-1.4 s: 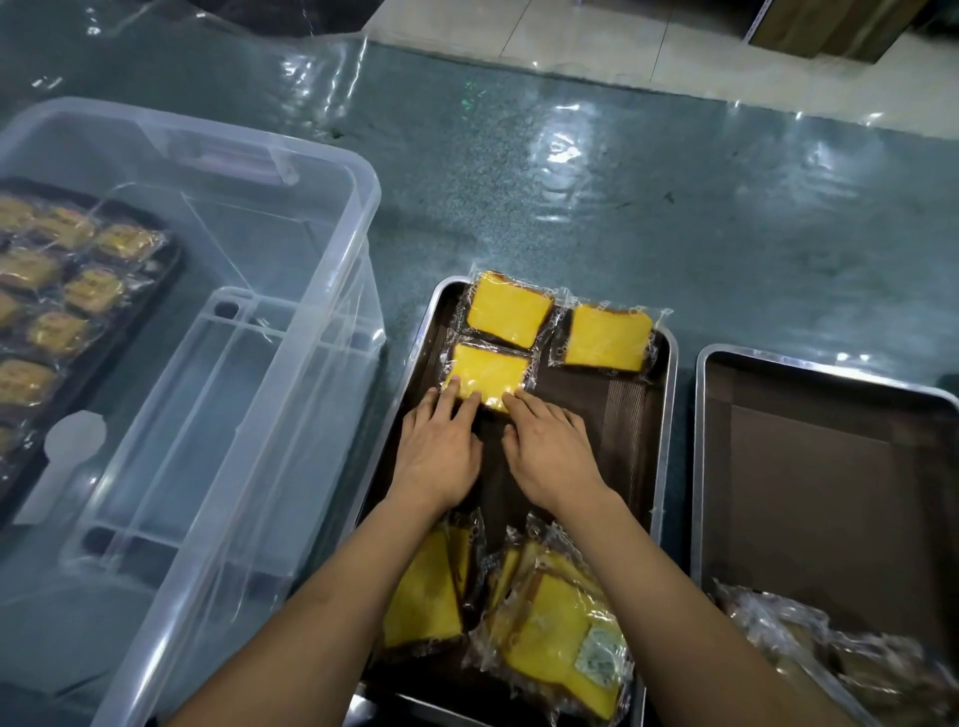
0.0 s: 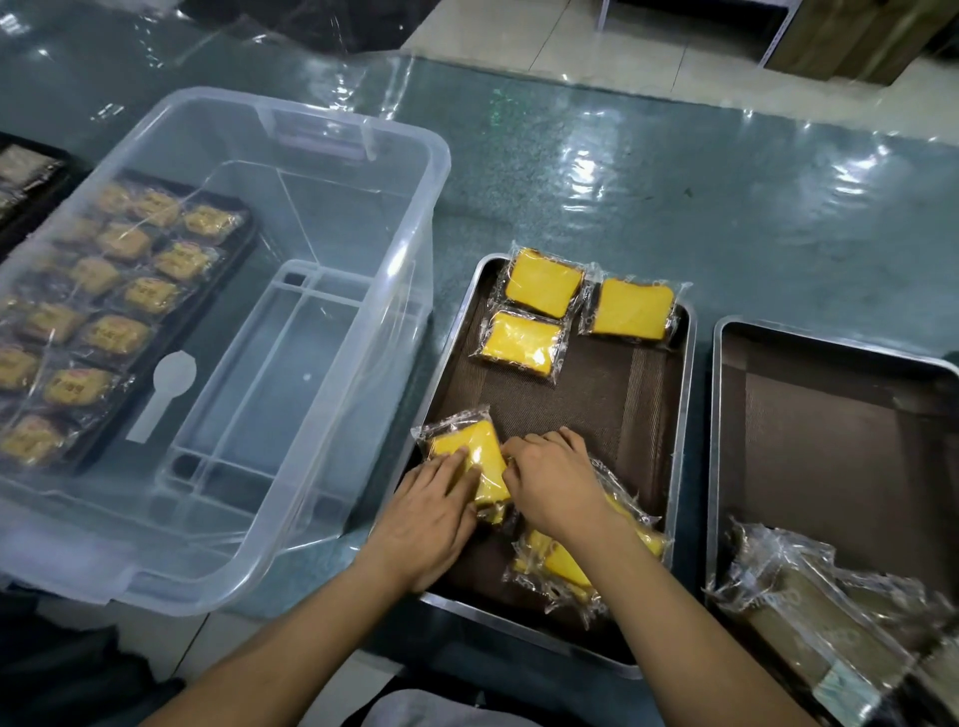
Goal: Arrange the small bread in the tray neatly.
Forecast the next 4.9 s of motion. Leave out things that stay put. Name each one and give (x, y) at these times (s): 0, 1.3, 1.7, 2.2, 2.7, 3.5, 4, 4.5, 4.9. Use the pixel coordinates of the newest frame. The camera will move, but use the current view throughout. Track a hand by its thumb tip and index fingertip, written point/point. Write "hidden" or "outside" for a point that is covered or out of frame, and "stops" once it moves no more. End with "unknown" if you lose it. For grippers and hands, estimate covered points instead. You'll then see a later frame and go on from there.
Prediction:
wrapped yellow bread slice: (470, 459) (542, 415) (595, 426) (618, 395) (619, 371) stops
left hand: (478, 501)/(478, 461) (516, 440)/(524, 417) (554, 452)/(573, 433) (574, 423)/(601, 392) (590, 409)/(601, 373) (570, 416)/(582, 381) (460, 477)/(483, 436) (437, 541)/(456, 508) (453, 524)/(466, 486)
right hand: (507, 461)/(504, 452) (567, 423)/(571, 439) (619, 431)/(623, 444) (636, 419)/(645, 395) (640, 393)/(649, 366) (624, 403)/(625, 380) (536, 441)/(532, 420) (486, 507)/(496, 498) (490, 485)/(503, 466)

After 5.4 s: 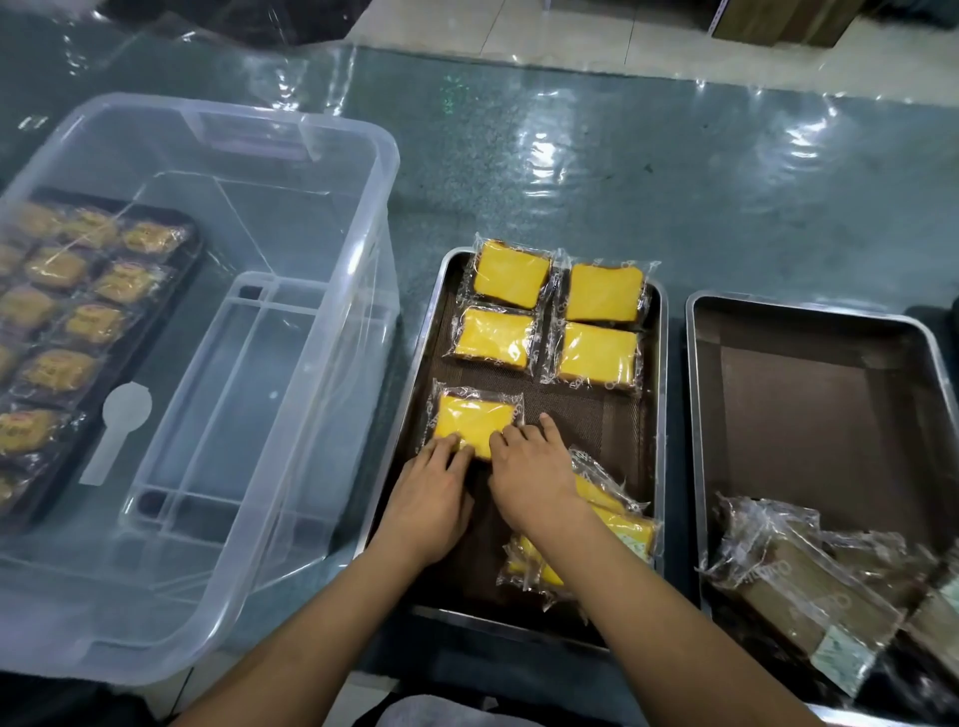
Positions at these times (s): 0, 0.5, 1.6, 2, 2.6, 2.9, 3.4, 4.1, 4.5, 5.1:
wrapped yellow bread slice: (474, 426) (482, 405) stops
wrapped yellow bread slice with label: (599, 549) (599, 549) (587, 550) (558, 562) (472, 564) (455, 564) (466, 575) (511, 549) (596, 578) (588, 542)
left hand: (465, 483)/(470, 439) (475, 459)/(479, 416) (559, 518)/(543, 469) (541, 538)/(518, 479) (460, 531)/(445, 486) (432, 527)/(407, 470) (437, 614)/(441, 580) (509, 586)/(524, 514) (563, 616)/(583, 554) (577, 614)/(578, 543)
right hand: (493, 452)/(500, 425) (504, 433)/(505, 408) (604, 496)/(608, 474) (564, 507)/(570, 475) (474, 505)/(483, 470) (468, 516)/(474, 472) (513, 565)/(503, 545) (553, 537)/(521, 532) (633, 540)/(634, 513) (609, 594)/(609, 566)

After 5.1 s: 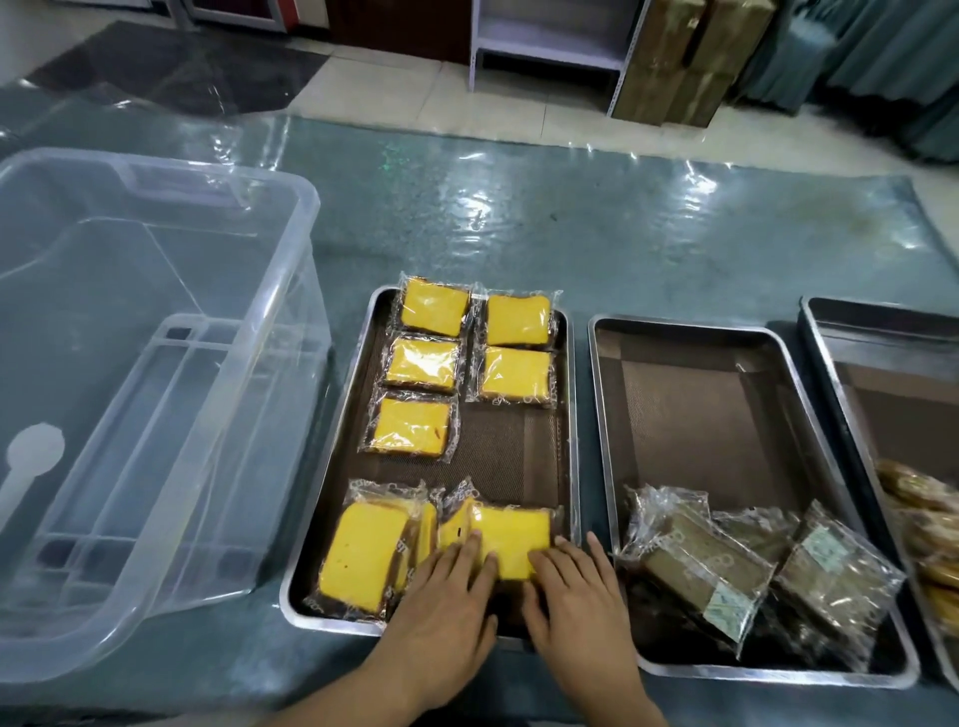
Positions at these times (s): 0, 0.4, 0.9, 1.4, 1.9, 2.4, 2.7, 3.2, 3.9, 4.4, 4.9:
wrapped yellow bread slice with label: (511, 540) (508, 497) (508, 454) (510, 436) stops
wrapped yellow bread slice: (468, 528) (468, 528) (468, 528) (468, 528) (468, 528) (478, 541) (492, 538) (506, 515) stops
wrapped yellow bread slice: (361, 553) (361, 553) (361, 553) (361, 553) (361, 553) (361, 553) (361, 553) (361, 553) (382, 539) (382, 541) (395, 550)
left hand: (502, 606)/(501, 540) (505, 546)/(500, 495) (504, 498)/(499, 453) (504, 477)/(499, 434) (475, 495)/(476, 452) (467, 562)/(457, 539) (469, 575)/(467, 542) (485, 558)/(492, 512) (389, 551)/(365, 484) (386, 558)/(353, 487) (400, 571)/(379, 490)
right hand: (531, 585)/(533, 562) (523, 547)/(530, 519) (524, 500)/(530, 472) (524, 480)/(529, 450) (513, 502)/(515, 469) (493, 576)/(487, 564) (508, 579)/(505, 559) (525, 558)/(525, 525) (434, 529)/(442, 490) (383, 527)/(405, 471) (403, 541)/(427, 494)

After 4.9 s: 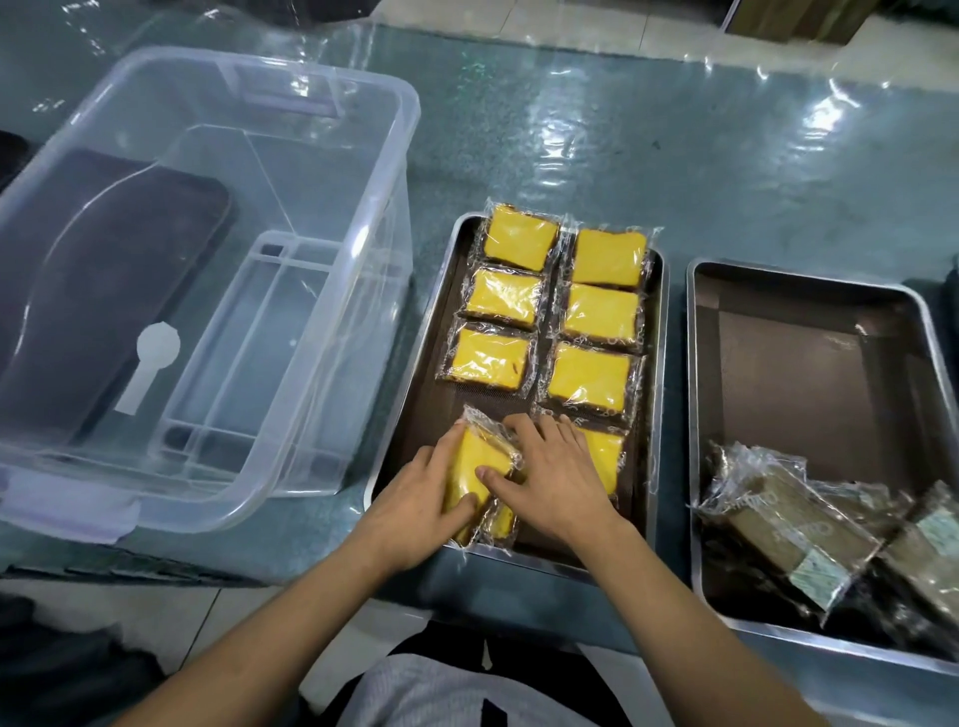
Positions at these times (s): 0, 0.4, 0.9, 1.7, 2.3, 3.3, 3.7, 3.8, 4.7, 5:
wrapped yellow bread slice: (475, 471) (537, 476) (576, 476) (498, 451) (469, 418) (473, 410) (467, 414) stops
wrapped yellow bread slice: hidden hidden hidden (589, 471) (589, 471) (567, 471) (546, 467) (533, 480) (450, 489) (449, 490)
left hand: (478, 491)/(461, 414) (535, 503)/(535, 419) (564, 494)/(568, 442) (487, 503)/(482, 471) (461, 459)/(456, 414) (463, 457)/(462, 403) (477, 481)/(488, 428) (495, 495)/(510, 444) (464, 546)/(472, 494) (465, 548)/(472, 502)
right hand: (483, 464)/(505, 423) (547, 476)/(575, 447) (606, 487)/(636, 464) (511, 483)/(524, 468) (481, 471)/(499, 450) (519, 447)/(523, 418) (567, 470)/(568, 444) (559, 484)/(560, 463) (556, 508)/(545, 471) (615, 508)/(575, 445)

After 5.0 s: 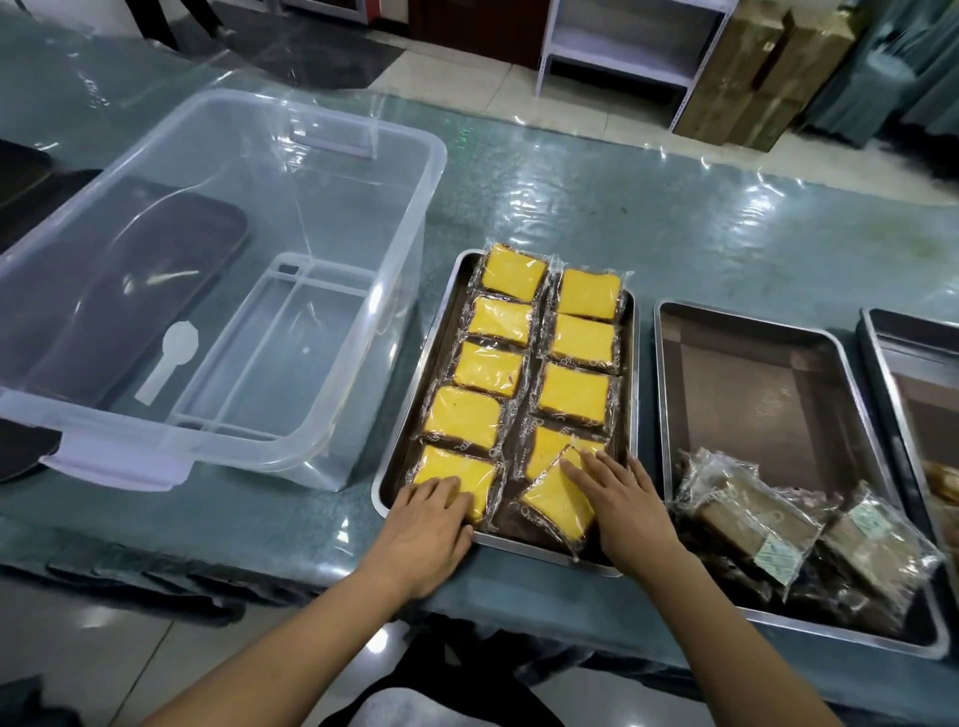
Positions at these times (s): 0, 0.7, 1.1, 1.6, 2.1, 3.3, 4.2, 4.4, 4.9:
wrapped yellow bread slice: (563, 499) (560, 523) (561, 522) (565, 507) (553, 511) stops
left hand: (474, 525)/(473, 495) (532, 531)/(536, 512) (533, 532)/(543, 514) (535, 532)/(546, 494) (483, 475)/(482, 415) (507, 445)/(501, 403) (523, 354)/(528, 319) (521, 354)/(524, 320) (536, 315)/(540, 279)
right hand: (601, 501)/(566, 444) (562, 543)/(569, 513) (581, 561)/(572, 539) (575, 579)/(575, 535) (546, 502)/(556, 459) (543, 456)/(557, 418) (554, 358)/(572, 327) (558, 358)/(574, 329) (562, 316)/(576, 292)

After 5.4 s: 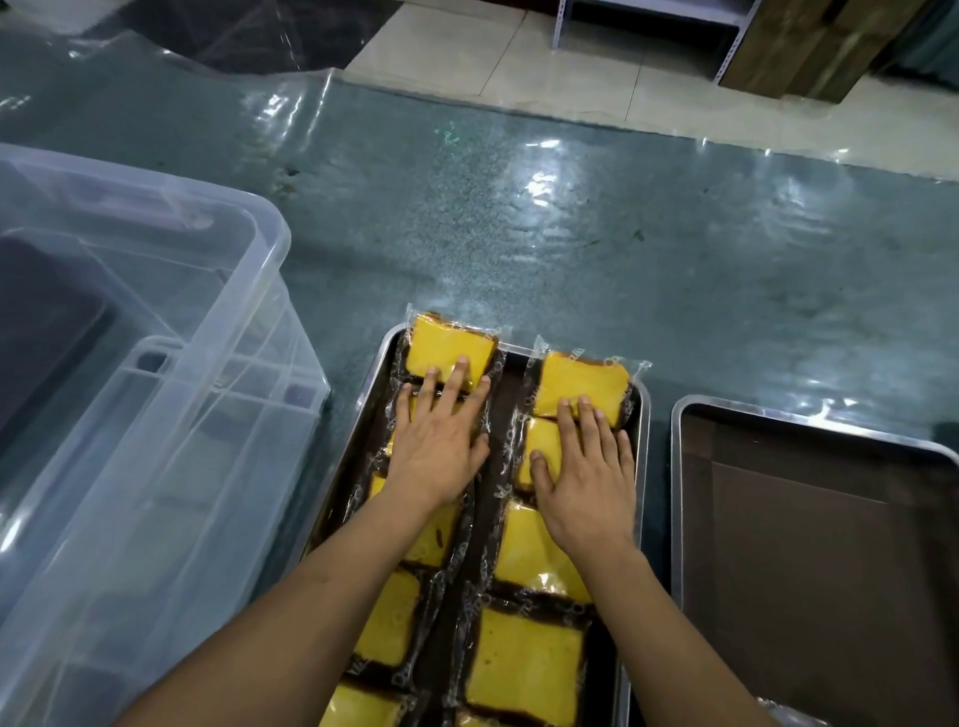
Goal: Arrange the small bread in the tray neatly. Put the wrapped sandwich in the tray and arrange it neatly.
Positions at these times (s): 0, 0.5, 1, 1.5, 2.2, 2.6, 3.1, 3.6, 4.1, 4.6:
wrapped yellow bread slice: (524, 666) (524, 666) (524, 666) (524, 666) (524, 666) (524, 666) (531, 669) (523, 682) (520, 700) (513, 721)
wrapped yellow bread slice: (375, 615) (375, 615) (375, 615) (375, 615) (375, 615) (375, 615) (357, 608) (352, 617) (346, 623) (337, 640)
left hand: (487, 430)/(484, 371) (493, 472)/(505, 437) (471, 479)/(475, 422) (472, 472)/(473, 422) (425, 561)/(425, 498) (416, 599)/(425, 535) (398, 638)/(414, 574) outside/(404, 651) outside/(392, 649) outside/(396, 644)
right hand: (539, 447)/(571, 399) (527, 479)/(551, 429) (515, 510)/(541, 454) (516, 513)/(539, 459) (521, 563)/(537, 505) (503, 629)/(525, 562) (513, 654)/(527, 586) outside/(491, 673) outside/(495, 685) outside/(516, 695)

